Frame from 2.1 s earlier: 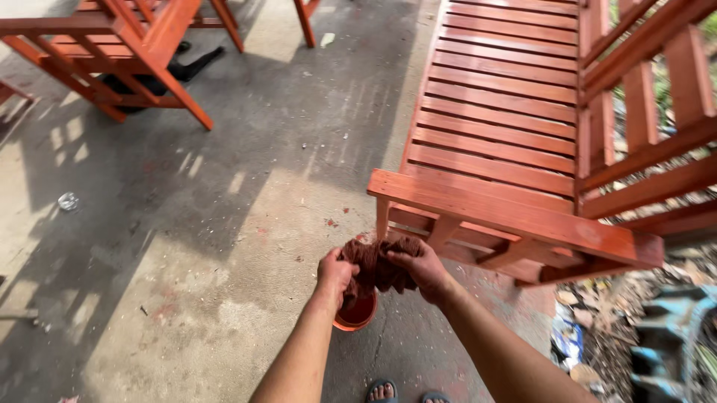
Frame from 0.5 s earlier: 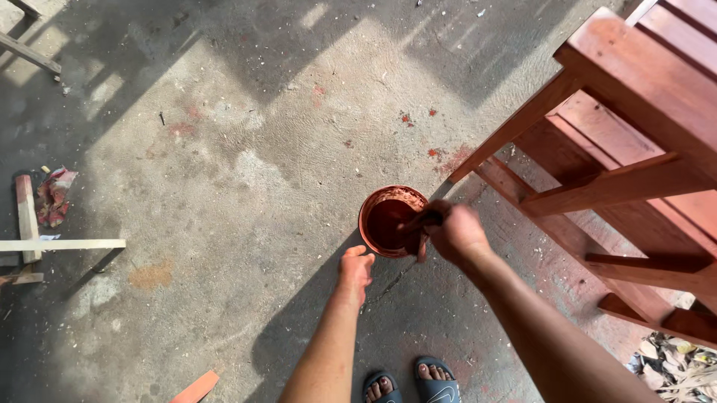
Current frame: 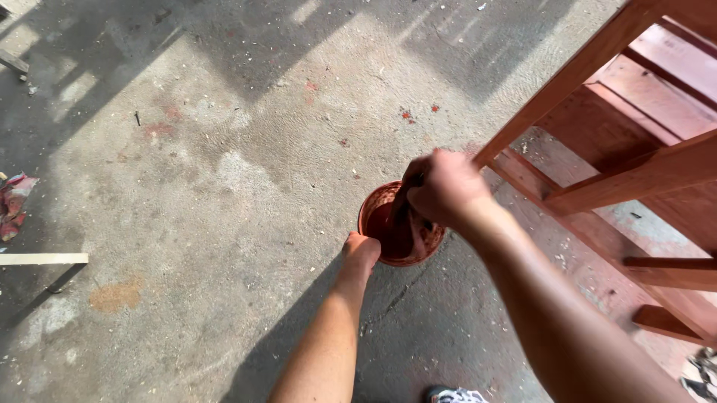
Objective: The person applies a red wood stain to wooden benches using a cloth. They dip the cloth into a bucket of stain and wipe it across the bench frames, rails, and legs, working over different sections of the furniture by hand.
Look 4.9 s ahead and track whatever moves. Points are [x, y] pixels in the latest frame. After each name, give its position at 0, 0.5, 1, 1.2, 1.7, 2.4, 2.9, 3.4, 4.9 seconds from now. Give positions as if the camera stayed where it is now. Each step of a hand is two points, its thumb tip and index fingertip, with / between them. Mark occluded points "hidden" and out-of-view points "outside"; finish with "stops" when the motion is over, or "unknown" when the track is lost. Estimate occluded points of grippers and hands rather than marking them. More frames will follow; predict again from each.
red-brown stained cloth: [408, 218] [391, 213] [383, 172] [385, 193] [371, 162] [379, 166] [381, 178] [384, 177] [379, 167]
left hand: [371, 243]/[363, 238] [354, 202]/[357, 195] [350, 192]/[355, 198] [342, 188]/[333, 182] [392, 191]/[373, 156] [378, 161]/[376, 144] [363, 144]/[359, 147] [366, 147]/[356, 143] [355, 151]/[356, 149]
right hand: [421, 193]/[412, 191] [383, 199]/[383, 192] [392, 130]/[382, 127] [378, 165]/[378, 165] [377, 130]/[366, 120] [394, 143]/[371, 159] [386, 152]/[370, 155] [392, 148]/[374, 161] [383, 144]/[390, 142]

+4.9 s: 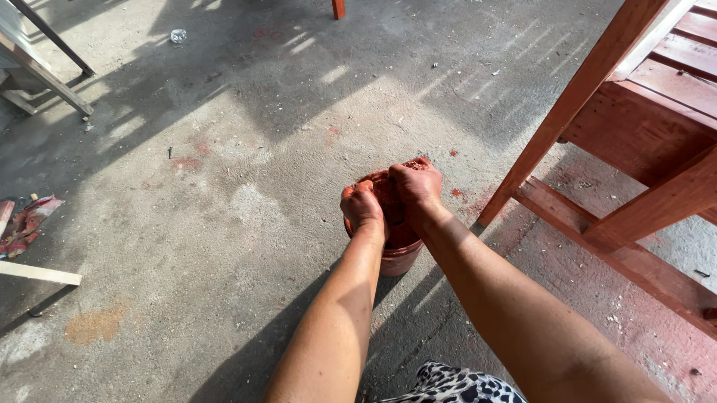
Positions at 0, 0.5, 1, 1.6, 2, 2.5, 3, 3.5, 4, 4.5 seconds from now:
red-brown stained cloth: [389, 196] [388, 203] [393, 205] [407, 185] [409, 176] [462, 161] [500, 178] [515, 204] [536, 226] [598, 234]
left hand: [364, 180]/[366, 179] [374, 193]/[390, 184] [386, 176]/[401, 174] [403, 190]/[388, 169] [403, 151]/[380, 146] [469, 137]/[453, 98] [492, 130]/[480, 128] [493, 158]/[481, 158] [503, 172]/[491, 173] [597, 234]/[592, 215]
right hand: [392, 167]/[400, 166] [385, 183]/[387, 179] [385, 187]/[383, 177] [433, 184]/[425, 164] [434, 172]/[438, 174] [477, 183]/[464, 180] [521, 211]/[513, 213] [557, 206]/[548, 208] [606, 254]/[581, 244] [644, 242]/[655, 227]

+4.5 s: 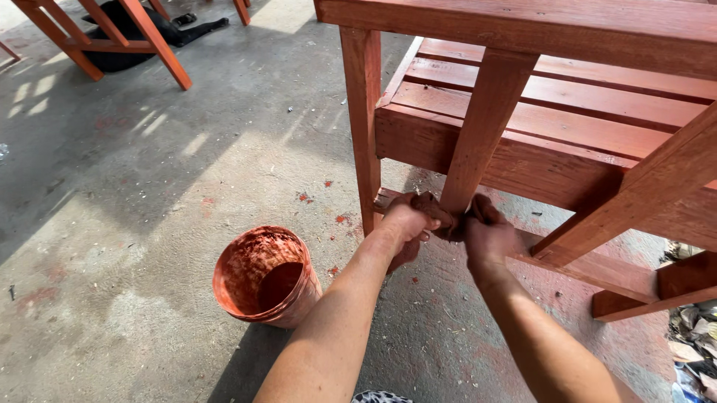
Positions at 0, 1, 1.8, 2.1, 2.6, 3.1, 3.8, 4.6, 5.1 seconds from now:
red-brown stained cloth: [441, 221] [433, 237] [452, 188] [467, 160] [471, 159] [469, 166] [439, 251] [457, 238] [457, 238]
left hand: [438, 222]/[432, 206] [424, 233]/[418, 227] [437, 181]/[432, 167] [448, 167]/[440, 155] [444, 169]/[440, 155] [442, 177]/[437, 162] [426, 248]/[420, 238] [446, 273]/[435, 244] [442, 239]/[430, 228]
right hand: [472, 214]/[476, 200] [454, 232]/[450, 220] [508, 151]/[504, 132] [515, 95]/[525, 71] [504, 93]/[537, 58] [504, 120]/[542, 79] [455, 236]/[463, 211] [451, 187]/[440, 196] [467, 198]/[457, 212]

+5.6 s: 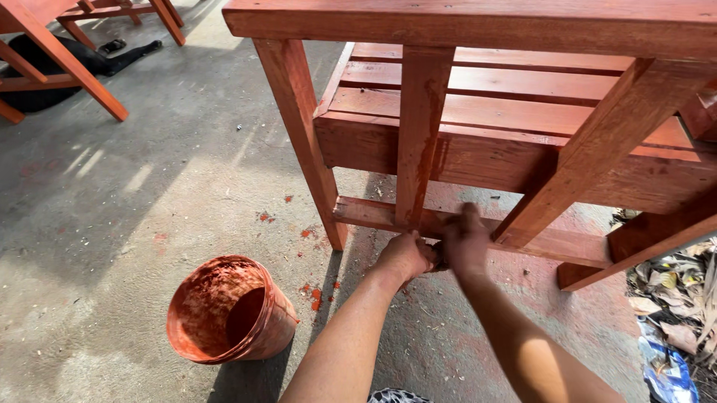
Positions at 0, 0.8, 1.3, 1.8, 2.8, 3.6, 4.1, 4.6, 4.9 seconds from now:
red-brown stained cloth: [439, 255] [455, 247] [435, 243] [446, 261] [518, 234] [500, 260] [508, 252] [496, 260] [515, 247]
left hand: [431, 250]/[418, 242] [456, 281]/[429, 262] [435, 278]/[410, 258] [447, 273]/[430, 256] [468, 241]/[460, 217] [471, 262]/[466, 232] [471, 255]/[463, 224] [467, 258]/[456, 222] [484, 246]/[478, 224]
right hand: [454, 226]/[458, 215] [441, 264]/[477, 218] [420, 257]/[445, 217] [457, 252]/[476, 225] [560, 186]/[574, 183] [528, 249]/[528, 245] [542, 230]/[540, 225] [523, 245]/[527, 238] [560, 214]/[560, 206]

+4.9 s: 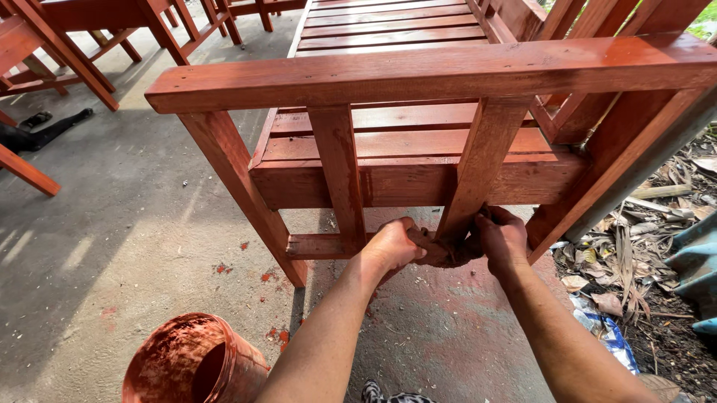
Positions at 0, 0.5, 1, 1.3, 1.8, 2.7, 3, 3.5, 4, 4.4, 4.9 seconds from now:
red-brown stained cloth: [450, 251] [474, 213] [468, 207] [456, 225] [433, 260] [355, 272] [342, 280] [311, 254] [289, 252] [283, 245] [313, 243]
left hand: [424, 255]/[416, 237] [441, 234]/[436, 213] [436, 227]/[432, 208] [421, 239]/[415, 216] [404, 261]/[395, 240] [343, 269]/[329, 267] [319, 278]/[314, 281] [297, 236]/[299, 236] [298, 247]/[296, 228] [265, 228]/[269, 228] [281, 221]/[293, 223]
right hand: [481, 216]/[480, 209] [512, 137]/[512, 123] [517, 142]/[530, 114] [495, 187]/[501, 167] [463, 242]/[462, 233] [366, 243]/[358, 246] [351, 241]/[346, 247] [318, 240]/[313, 245] [290, 222]/[281, 221] [292, 258]/[292, 230] [303, 304]/[309, 268]

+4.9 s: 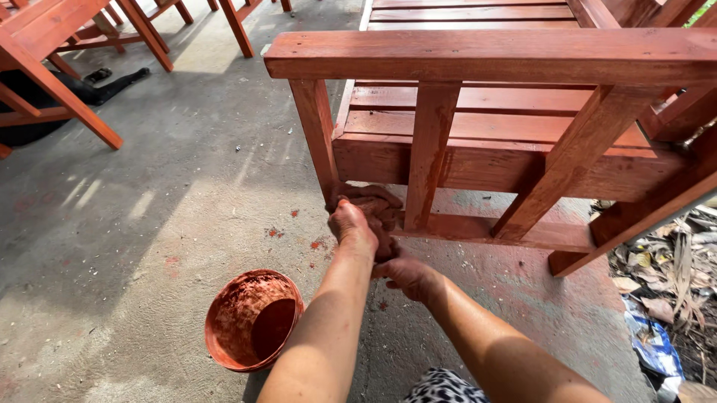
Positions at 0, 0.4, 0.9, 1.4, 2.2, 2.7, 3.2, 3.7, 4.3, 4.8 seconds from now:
red-brown stained cloth: [376, 218] [403, 242] [441, 243] [435, 263] [445, 255] [434, 262] [450, 245] [457, 198] [464, 188] [456, 232]
left hand: [345, 195]/[355, 198] [367, 199]/[367, 217] [405, 189]/[401, 181] [414, 222]/[406, 212] [401, 197]/[402, 187] [405, 213]/[406, 208] [406, 181]/[410, 173] [413, 103]/[423, 110] [423, 125]/[429, 140] [419, 206]/[405, 194]
right hand: [369, 273]/[371, 242] [430, 254]/[424, 249] [471, 256]/[466, 244] [457, 264]/[451, 255] [465, 263]/[459, 249] [449, 268]/[449, 253] [467, 258]/[458, 234] [475, 203]/[472, 191] [498, 186]/[492, 177] [468, 233]/[460, 223]

